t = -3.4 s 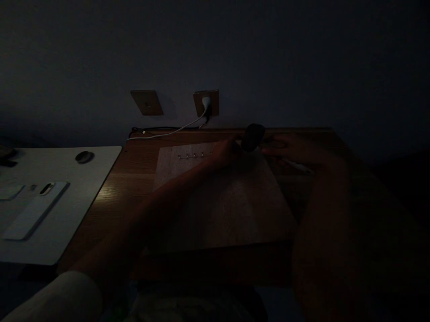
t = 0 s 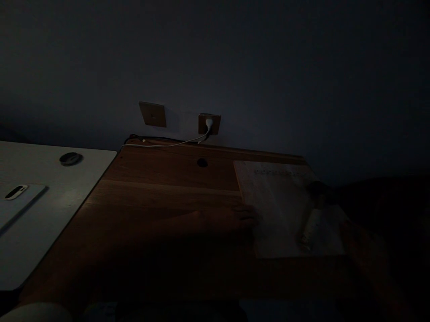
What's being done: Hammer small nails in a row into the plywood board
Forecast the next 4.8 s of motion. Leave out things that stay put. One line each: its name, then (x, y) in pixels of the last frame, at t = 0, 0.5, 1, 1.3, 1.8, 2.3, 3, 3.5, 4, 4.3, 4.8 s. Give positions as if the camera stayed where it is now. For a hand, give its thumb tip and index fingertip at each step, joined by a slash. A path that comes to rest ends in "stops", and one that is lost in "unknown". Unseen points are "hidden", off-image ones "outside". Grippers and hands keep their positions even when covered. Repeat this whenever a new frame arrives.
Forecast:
plywood board: (290, 206) (294, 204) (247, 200) (220, 205) (208, 208) stops
small metal nail: (256, 171) (256, 171) (256, 171) (256, 171) (256, 171) (188, 166) hidden hidden hidden hidden hidden
small metal nail: (262, 172) (262, 172) (262, 172) (262, 172) (262, 172) (226, 168) (187, 165) hidden hidden hidden hidden
left hand: (247, 236)/(259, 226) (250, 226)/(260, 220) (200, 221)/(213, 214) (159, 223)/(175, 216) (170, 186)/(177, 186) (184, 168)/(189, 160) (179, 166)/(187, 168) (184, 166)/(189, 165) (185, 167)/(190, 171) (188, 164)/(191, 168) (191, 166)/(195, 171)

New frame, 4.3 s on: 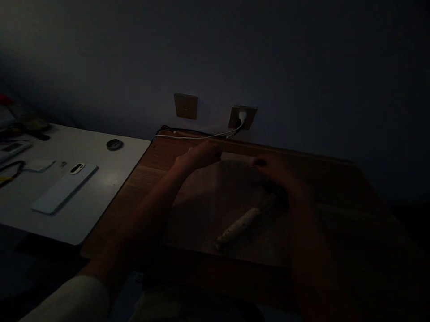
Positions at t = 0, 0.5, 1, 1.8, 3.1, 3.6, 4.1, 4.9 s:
bunch of small metal nails: hidden hidden hidden hidden (235, 159) (239, 167) (243, 174) (232, 181)
left hand: (215, 158)/(217, 162) (218, 160)/(221, 165) (219, 160)/(222, 163) (227, 154)/(226, 156) (237, 148)/(240, 157) (247, 162)/(241, 168) (254, 171)/(244, 177) (178, 187)/(181, 182)
right hand: (255, 167)/(249, 167) (248, 166)/(242, 167) (245, 164)/(236, 163) (242, 162)/(233, 160) (237, 155)/(232, 154) (245, 149)/(240, 148) (250, 144)/(245, 144) (306, 198)/(307, 196)

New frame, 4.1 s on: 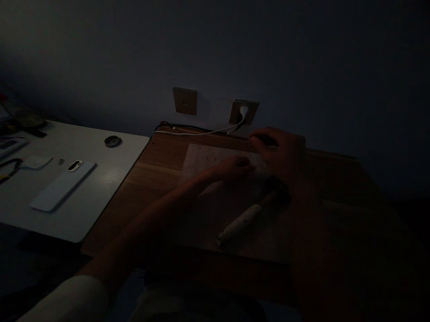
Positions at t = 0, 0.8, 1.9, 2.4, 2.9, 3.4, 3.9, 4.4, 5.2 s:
black rubber mallet with white grip: (259, 207) (259, 207) (259, 207) (259, 207) (259, 207) (259, 207) (259, 207) (259, 207) (238, 178)
plywood board: (234, 201) (234, 201) (236, 204) (217, 201) (182, 189) (176, 186) (237, 205) (251, 209) (250, 210)
bunch of small metal nails: (245, 170) (248, 183) stops
left hand: (255, 167)/(245, 173) (178, 184)/(181, 179) (172, 209)/(173, 192) (151, 201)/(154, 200) unknown
right hand: (252, 139)/(246, 139) (308, 194)/(309, 192) (304, 224)/(303, 223) (288, 230)/(281, 223) (236, 215)/(234, 212) (226, 212)/(226, 206) (306, 223)/(305, 225) (303, 222)/(296, 208) (270, 168)/(259, 162)

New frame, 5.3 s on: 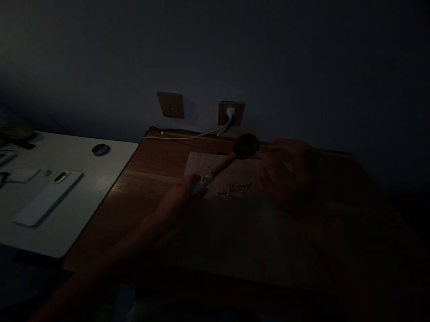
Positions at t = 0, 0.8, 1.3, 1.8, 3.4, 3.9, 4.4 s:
black rubber mallet with white grip: (214, 173) (185, 164) (198, 179) (216, 164) (257, 166) (259, 167) (245, 156)
left hand: (203, 192)/(200, 186) (177, 181)/(170, 187) (179, 194)/(177, 191) (197, 176)/(190, 172) (231, 177)/(226, 173) (232, 178)/(228, 172) (229, 168)/(219, 170)
right hand: (262, 166)/(254, 159) (262, 182)/(255, 184) (278, 178)/(274, 179) (275, 176)/(274, 170) (272, 178)/(275, 172) unknown

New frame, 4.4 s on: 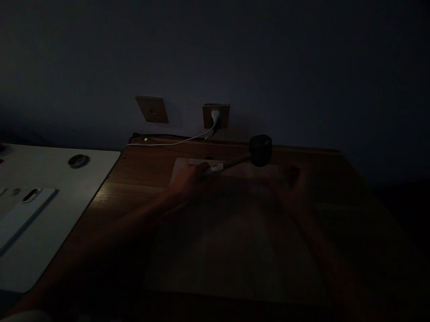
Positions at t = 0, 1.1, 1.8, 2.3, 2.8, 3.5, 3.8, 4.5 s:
black rubber mallet with white grip: (230, 164) (225, 164) (225, 164) (225, 171) (222, 173) (199, 171) stops
left hand: (217, 175)/(207, 176) (213, 175)/(205, 176) (213, 175)/(205, 177) (210, 182)/(204, 182) (205, 183)/(197, 181) (188, 183)/(180, 189) stops

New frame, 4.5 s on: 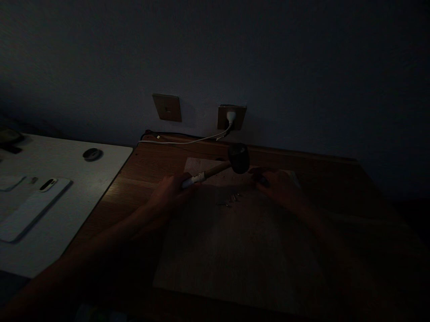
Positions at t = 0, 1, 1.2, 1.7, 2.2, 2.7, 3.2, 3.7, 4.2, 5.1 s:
black rubber mallet with white grip: (210, 173) (226, 177) (212, 174) (202, 172) (200, 172) (203, 174) (209, 174) (220, 177) (194, 167) (196, 170)
left hand: (199, 184)/(192, 188) (209, 187)/(201, 186) (201, 186)/(193, 188) (191, 185)/(183, 192) (190, 185)/(183, 192) (192, 187)/(185, 192) (196, 187)/(189, 190) (201, 187)/(194, 183) (185, 180)/(179, 186) (185, 183)/(180, 188)
right hand: (257, 182)/(248, 175) (264, 184)/(267, 169) (254, 193)/(247, 191) (249, 187)/(238, 184) (248, 182)/(242, 179) (248, 181)/(240, 175) (244, 177)/(239, 170) (249, 182)/(254, 157) (239, 201)/(226, 204) (237, 178)/(230, 179)

